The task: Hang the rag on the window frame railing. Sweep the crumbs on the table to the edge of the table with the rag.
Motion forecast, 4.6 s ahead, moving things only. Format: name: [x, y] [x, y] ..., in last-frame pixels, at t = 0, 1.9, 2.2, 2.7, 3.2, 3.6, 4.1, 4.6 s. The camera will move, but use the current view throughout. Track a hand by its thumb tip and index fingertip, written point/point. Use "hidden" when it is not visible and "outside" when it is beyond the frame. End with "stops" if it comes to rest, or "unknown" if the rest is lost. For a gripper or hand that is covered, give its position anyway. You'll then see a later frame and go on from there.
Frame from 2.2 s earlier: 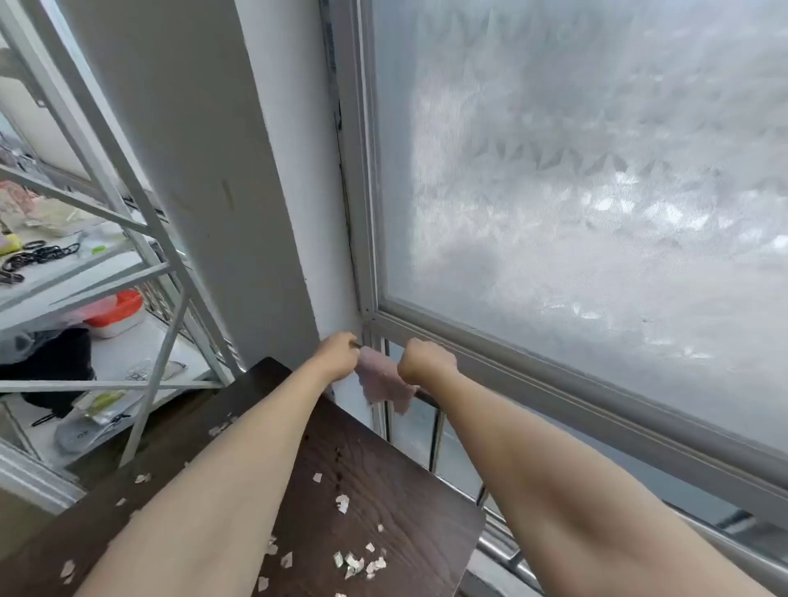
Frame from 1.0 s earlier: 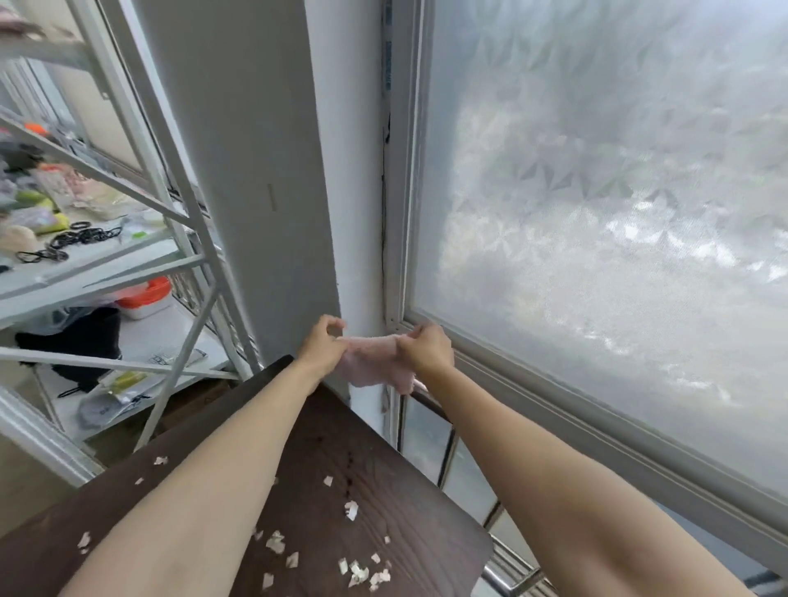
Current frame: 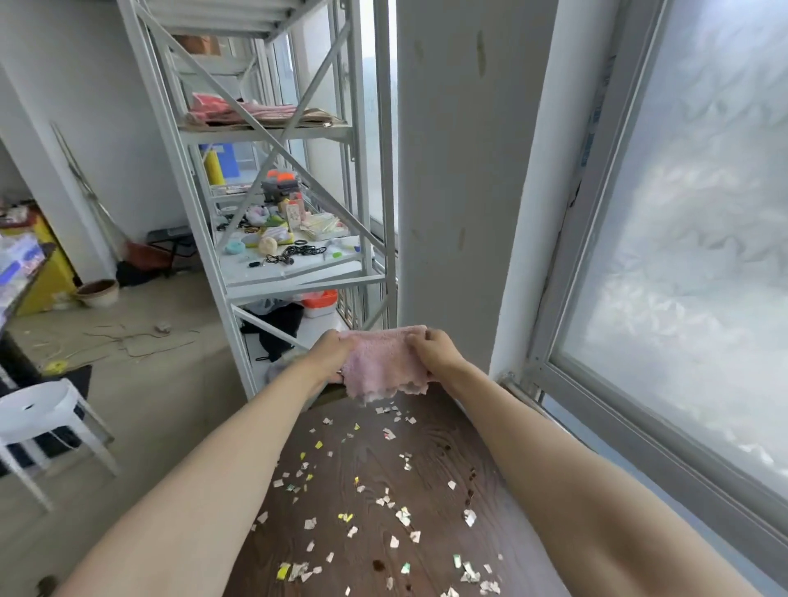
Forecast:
pink rag: [384, 362] [413, 409] [422, 393] [361, 433] [396, 394] [335, 433] [370, 401] [295, 497]
paper crumbs: [369, 505] [369, 505] [369, 505] [381, 500] [373, 497] [367, 509] [349, 522] [314, 548]
left hand: [361, 339]/[366, 337] [339, 462]/[344, 454] [333, 481]/[339, 458] [333, 480]/[338, 458] [333, 479]/[338, 459] [335, 483]/[338, 461] [224, 515]/[228, 485] [220, 526]/[227, 487]
right hand: [410, 335]/[404, 345] [415, 400]/[412, 409] [428, 400]/[427, 401] [372, 435]/[370, 436] [400, 395]/[406, 397] [350, 437]/[342, 435] [379, 406]/[373, 404] [311, 485]/[303, 488]

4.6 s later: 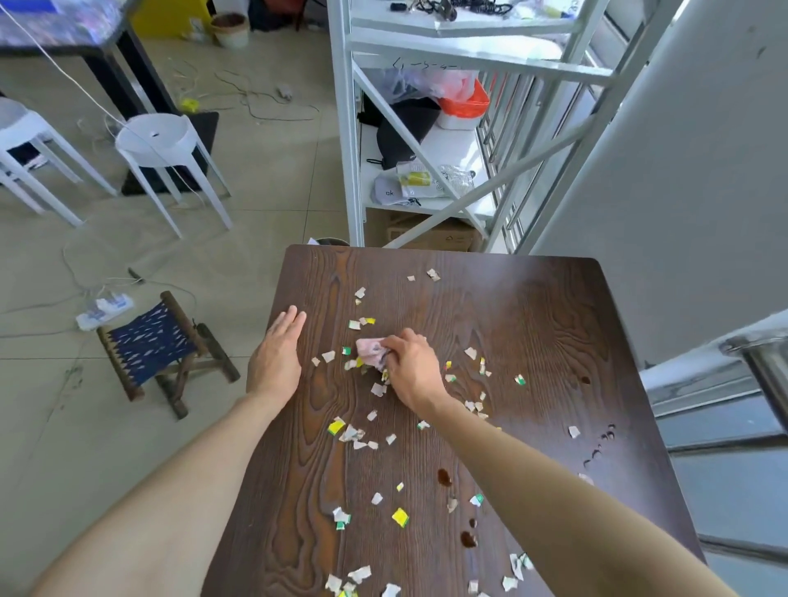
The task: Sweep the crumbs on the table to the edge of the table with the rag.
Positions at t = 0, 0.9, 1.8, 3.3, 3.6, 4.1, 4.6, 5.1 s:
pink rag: [371, 352] [355, 286] [307, 368] [484, 363] [530, 369] [461, 420] [596, 375] [490, 446]
paper crumbs: [376, 412] [384, 387] [360, 424] [406, 444] [406, 444] [410, 446] stops
left hand: [283, 345]/[298, 307] [279, 346]/[297, 304] [284, 345]/[299, 315] [371, 340]/[380, 322] [411, 340]/[425, 324] [441, 354]/[448, 328] stops
right hand: [392, 349]/[381, 344] [371, 285]/[361, 279] [333, 361]/[311, 364] [508, 366]/[493, 362] [550, 386]/[540, 372] [485, 429]/[477, 430] [612, 389]/[607, 376] [510, 449]/[500, 439]

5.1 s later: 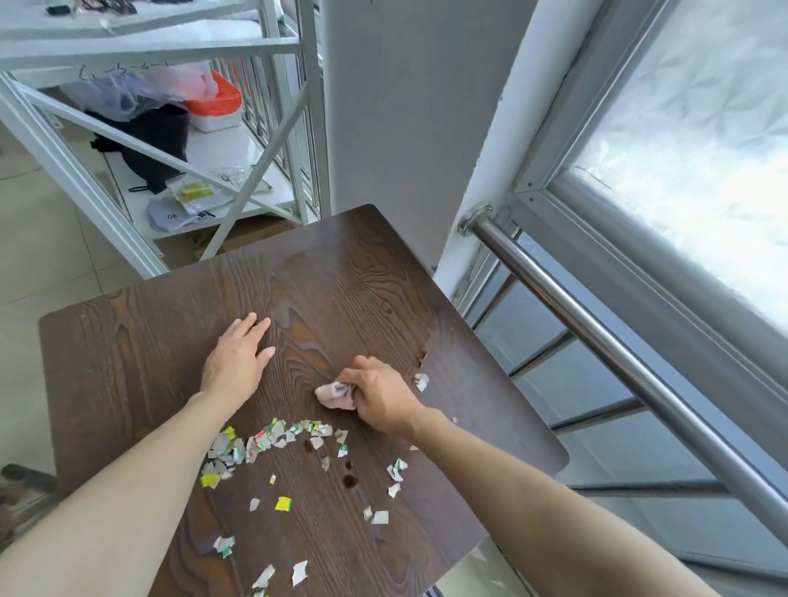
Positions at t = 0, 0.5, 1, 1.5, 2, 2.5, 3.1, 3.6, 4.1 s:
pink rag: [336, 395] [429, 344] [305, 408] [426, 359] [379, 365] [438, 349] [325, 438] [421, 435] [282, 444]
paper crumbs: [278, 436] [286, 433] [272, 434] [278, 434] [278, 434] [278, 434] [277, 432] [280, 436] [246, 447]
left hand: [270, 345]/[263, 317] [278, 363]/[279, 334] [275, 364]/[279, 334] [233, 376]/[244, 358] [229, 383]/[242, 363] [228, 382]/[242, 361] [230, 394]/[250, 367] [172, 434]/[187, 398] [169, 435]/[181, 398]
right hand: [351, 388]/[344, 385] [444, 348]/[442, 354] [326, 411]/[319, 412] [445, 370]/[437, 375] [386, 363]/[386, 380] [447, 350]/[444, 356] [336, 438]/[338, 439] [437, 457]/[427, 449] [302, 461]/[285, 454]

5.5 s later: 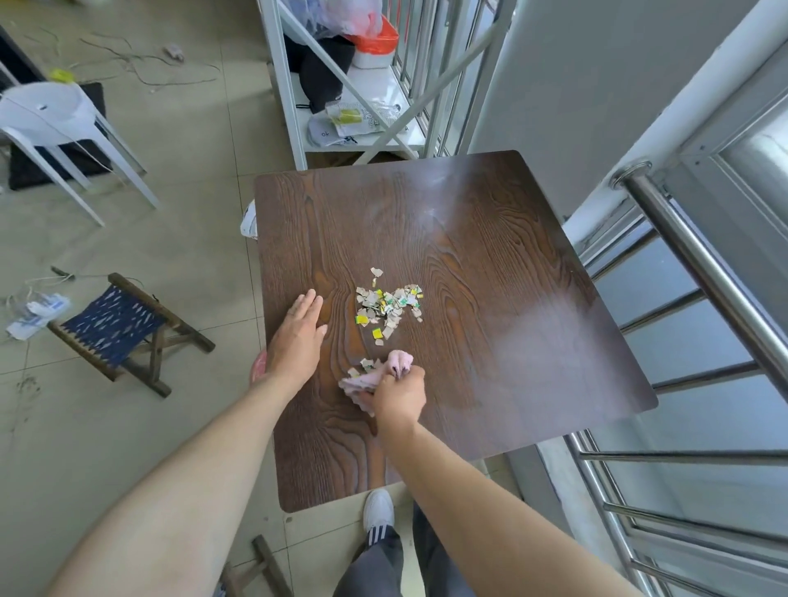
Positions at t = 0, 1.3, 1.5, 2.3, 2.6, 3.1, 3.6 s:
pink rag: [382, 372] [378, 262] [337, 260] [306, 273] [360, 252] [306, 266] [313, 262]
paper crumbs: [385, 308] [350, 285] [321, 289] [320, 296] [320, 295] [307, 303] [249, 388]
left hand: [321, 323]/[315, 295] [329, 349]/[323, 322] [330, 351]/[323, 325] [329, 367]/[324, 340] [325, 358]/[322, 329] [326, 369]/[327, 342] [324, 367]/[325, 340]
right hand: [391, 375]/[397, 374] [385, 268]/[381, 271] [349, 265]/[342, 263] [322, 260]/[307, 267] [372, 251]/[371, 265] [328, 272]/[309, 261] [331, 255]/[324, 264]

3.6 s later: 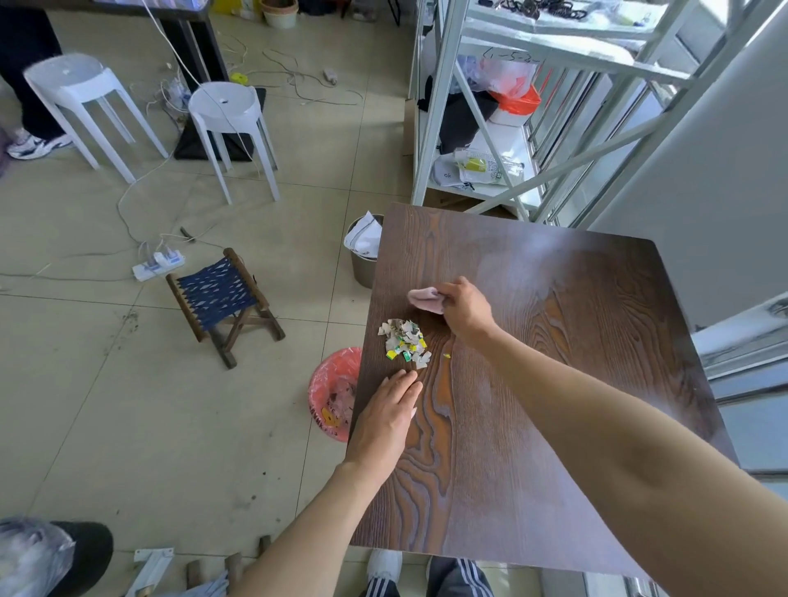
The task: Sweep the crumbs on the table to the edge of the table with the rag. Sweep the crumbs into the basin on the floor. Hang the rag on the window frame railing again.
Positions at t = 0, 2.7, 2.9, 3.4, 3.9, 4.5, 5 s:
pink rag: [426, 299] [353, 313] [375, 313] [444, 318] [612, 314] outside outside
left hand: [409, 405]/[417, 378] [408, 415]/[422, 388] [412, 424]/[422, 398] [427, 335]/[450, 345] [603, 315]/[582, 310] outside outside
right hand: [446, 298]/[436, 303] [360, 311]/[361, 309] [391, 316]/[388, 314] [458, 315]/[445, 319] [655, 327]/[639, 324] outside outside

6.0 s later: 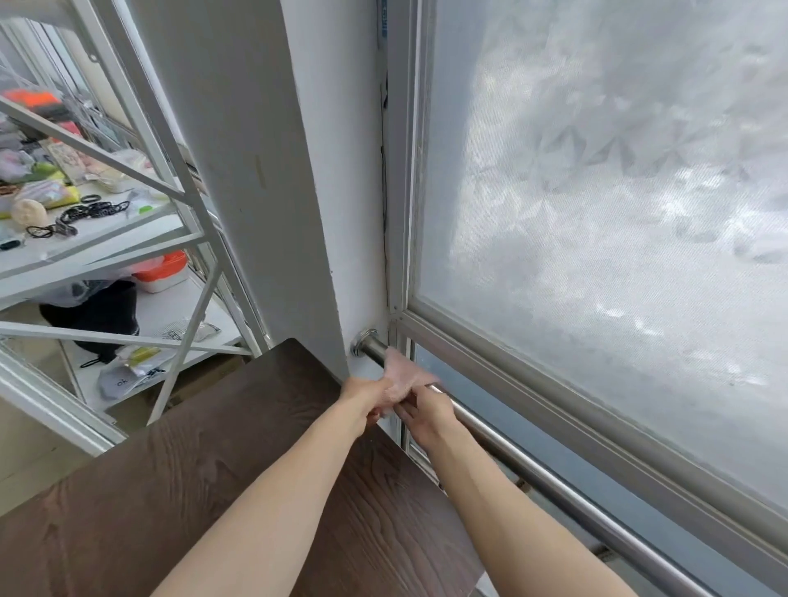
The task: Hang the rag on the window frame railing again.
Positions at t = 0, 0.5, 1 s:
left hand: [392, 382]/[391, 393] [370, 370]/[373, 366] [388, 385]/[404, 354]
right hand: [405, 387]/[400, 384] [435, 391]/[443, 390] [434, 393]/[428, 391]

